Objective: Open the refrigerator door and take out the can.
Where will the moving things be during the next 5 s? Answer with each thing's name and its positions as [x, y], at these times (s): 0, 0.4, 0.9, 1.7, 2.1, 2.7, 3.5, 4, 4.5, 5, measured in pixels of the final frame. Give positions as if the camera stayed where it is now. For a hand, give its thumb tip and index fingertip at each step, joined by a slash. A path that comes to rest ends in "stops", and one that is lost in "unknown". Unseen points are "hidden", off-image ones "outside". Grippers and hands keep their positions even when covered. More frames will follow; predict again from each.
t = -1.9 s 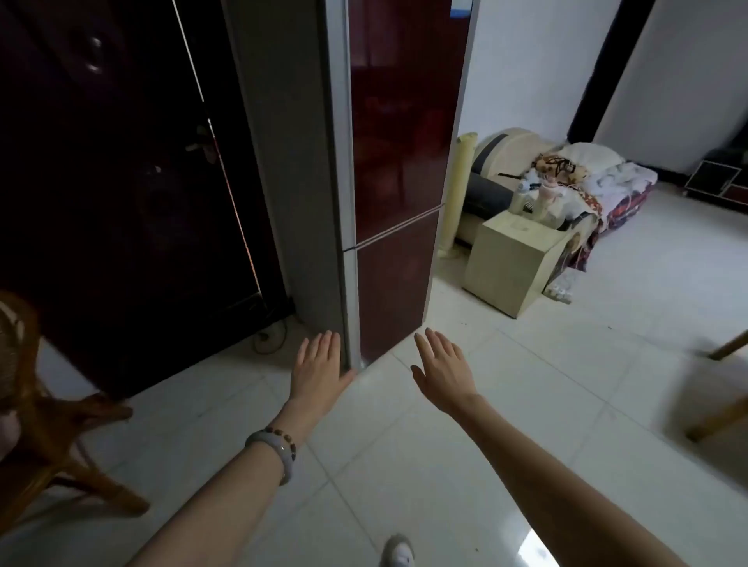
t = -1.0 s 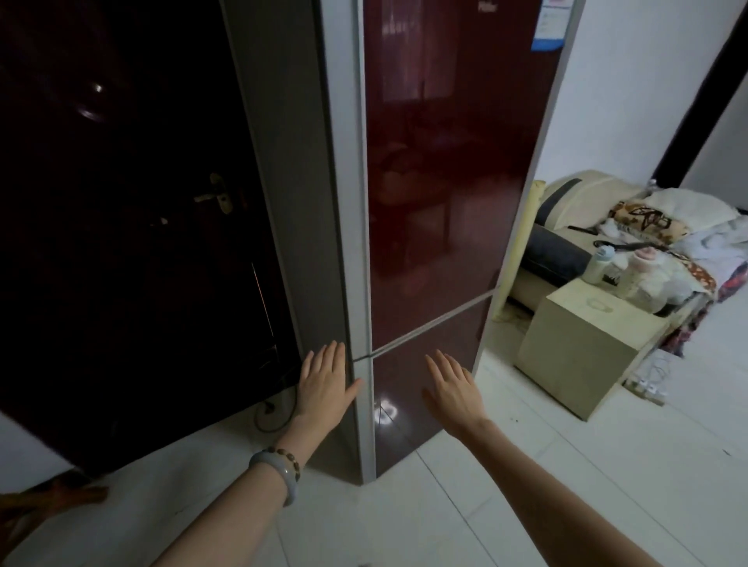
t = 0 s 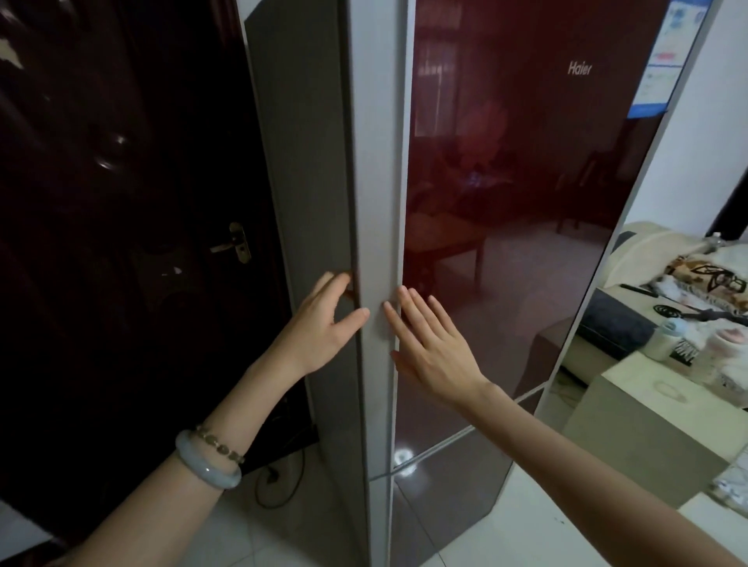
dark red upper refrigerator door: [505, 222] [501, 218] [525, 239] [659, 278] [718, 265] [705, 228] [663, 218] [662, 215] [674, 209] [711, 212]
left hand: [368, 307]/[362, 282] [361, 330]/[369, 295] [510, 470]/[502, 369] outside outside outside outside outside outside outside
right hand: [395, 348]/[391, 299] [393, 363]/[391, 302] [498, 451]/[512, 380] outside outside outside outside outside outside outside

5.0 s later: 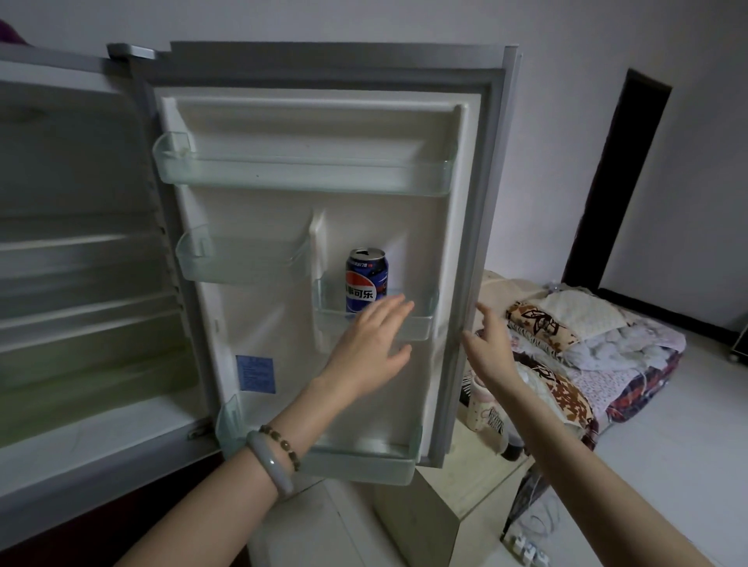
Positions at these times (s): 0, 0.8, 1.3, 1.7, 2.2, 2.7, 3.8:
blue Pepsi can: [366, 283] [375, 293] [381, 272] [358, 306] [309, 389] [271, 402] [334, 436]
left hand: [412, 338]/[411, 291] [387, 293]/[358, 271] [393, 279]/[368, 247] [362, 327]/[340, 278] [300, 429]/[283, 370] [263, 434]/[246, 379] [463, 438]/[440, 398]
right hand: [458, 333]/[473, 301] [399, 297]/[383, 298] [405, 280]/[380, 274] [389, 326]/[360, 306] [349, 452]/[315, 432] [315, 453]/[278, 436] [486, 429]/[454, 433]

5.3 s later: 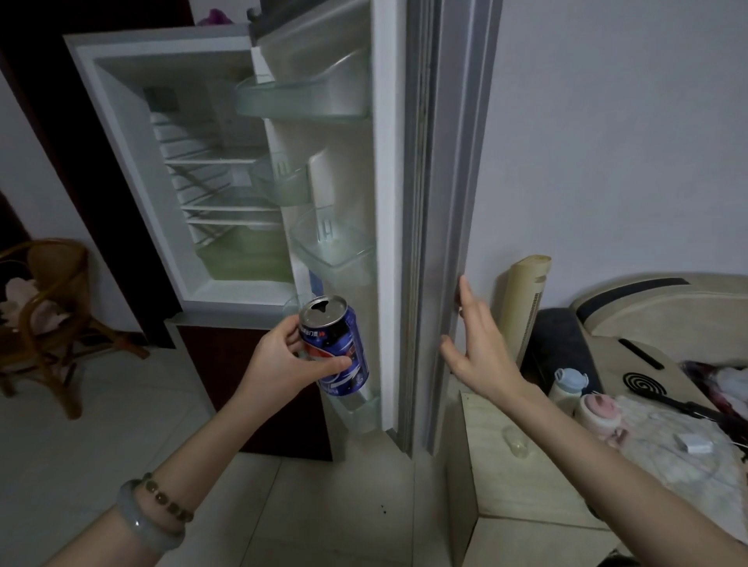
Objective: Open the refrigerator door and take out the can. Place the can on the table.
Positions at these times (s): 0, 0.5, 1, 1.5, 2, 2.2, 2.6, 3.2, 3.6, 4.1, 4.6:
dark red upper refrigerator door: [368, 205] [285, 237] [211, 211] [130, 208] [94, 201] [89, 192] [107, 177] [132, 162] [131, 164] [121, 178] [121, 178]
blue Pepsi can: [334, 346] [242, 376] [83, 405] outside outside outside [1, 258] [53, 217] [71, 210] [79, 223] [41, 260]
left hand: [344, 369]/[328, 320] [256, 402]/[236, 355] [112, 423]/[68, 382] outside outside outside [3, 263]/[7, 248] [50, 225]/[60, 210] [63, 218]/[81, 205] [65, 233]/[92, 217] [20, 272]/[55, 253]
right hand: [440, 333]/[462, 274] [338, 378]/[321, 328] [182, 374]/[147, 341] [70, 340]/[25, 314] [34, 294]/[7, 272] [36, 275]/[23, 259] [58, 243]/[63, 231] [111, 223]/[108, 209] [125, 224]/[117, 208] [106, 253]/[123, 247] [39, 304]/[62, 298]

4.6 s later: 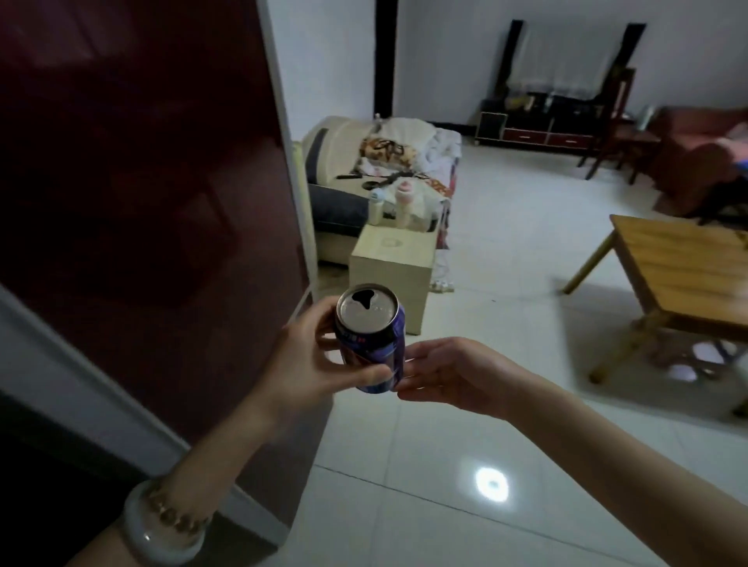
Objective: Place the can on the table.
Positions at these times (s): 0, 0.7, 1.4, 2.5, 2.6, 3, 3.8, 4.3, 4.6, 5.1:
blue Pepsi can: [372, 338] [714, 341] outside outside outside outside outside [743, 246] [725, 258] [727, 258]
left hand: [387, 378]/[368, 309] [721, 381]/[708, 315] outside outside outside outside outside outside/[733, 244] [733, 270]/[716, 256] [737, 268]/[703, 254]
right hand: [418, 376]/[387, 370] [720, 405]/[670, 383] outside outside outside outside outside [740, 260]/[736, 258] [725, 272]/[714, 275] [740, 268]/[731, 275]

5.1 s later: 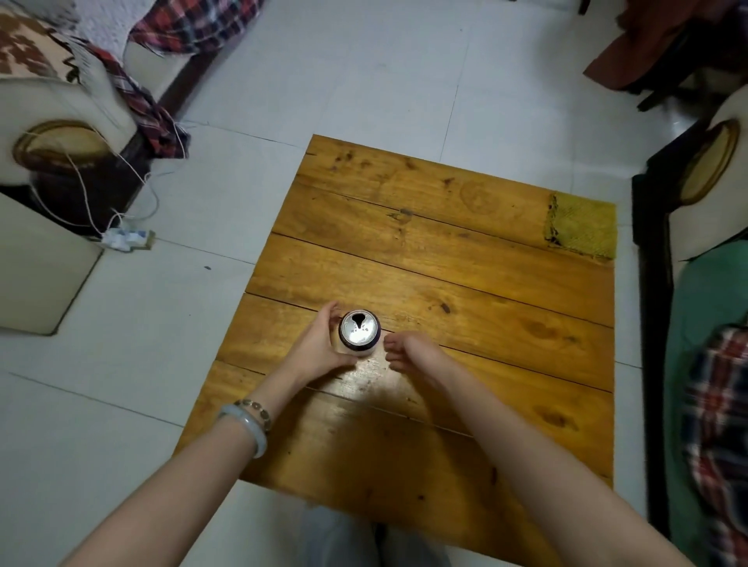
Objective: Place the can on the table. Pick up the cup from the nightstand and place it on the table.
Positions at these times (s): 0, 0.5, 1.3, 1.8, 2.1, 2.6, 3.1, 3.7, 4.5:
left hand: [365, 368]/[340, 302] [204, 358]/[160, 258] unknown
right hand: [396, 353]/[395, 353] [280, 278]/[292, 243] unknown

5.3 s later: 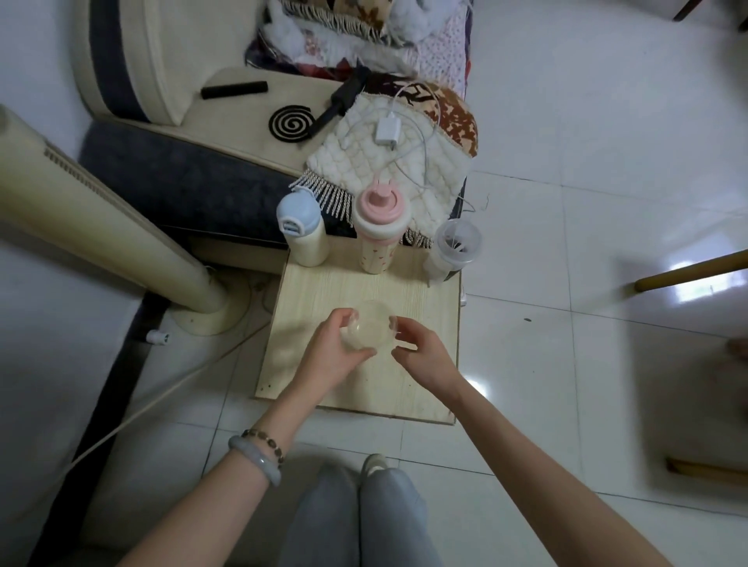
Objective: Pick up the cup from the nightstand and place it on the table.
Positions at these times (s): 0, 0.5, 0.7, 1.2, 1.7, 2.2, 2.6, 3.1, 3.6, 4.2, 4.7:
clear plastic cup: [370, 325] [410, 321] [518, 332] outside hidden hidden hidden outside outside outside outside
left hand: [378, 350]/[358, 316] [418, 384]/[388, 293] [550, 431]/[513, 295] outside unknown
right hand: [399, 353]/[386, 322] [465, 400]/[437, 330] [597, 455]/[570, 356] outside unknown

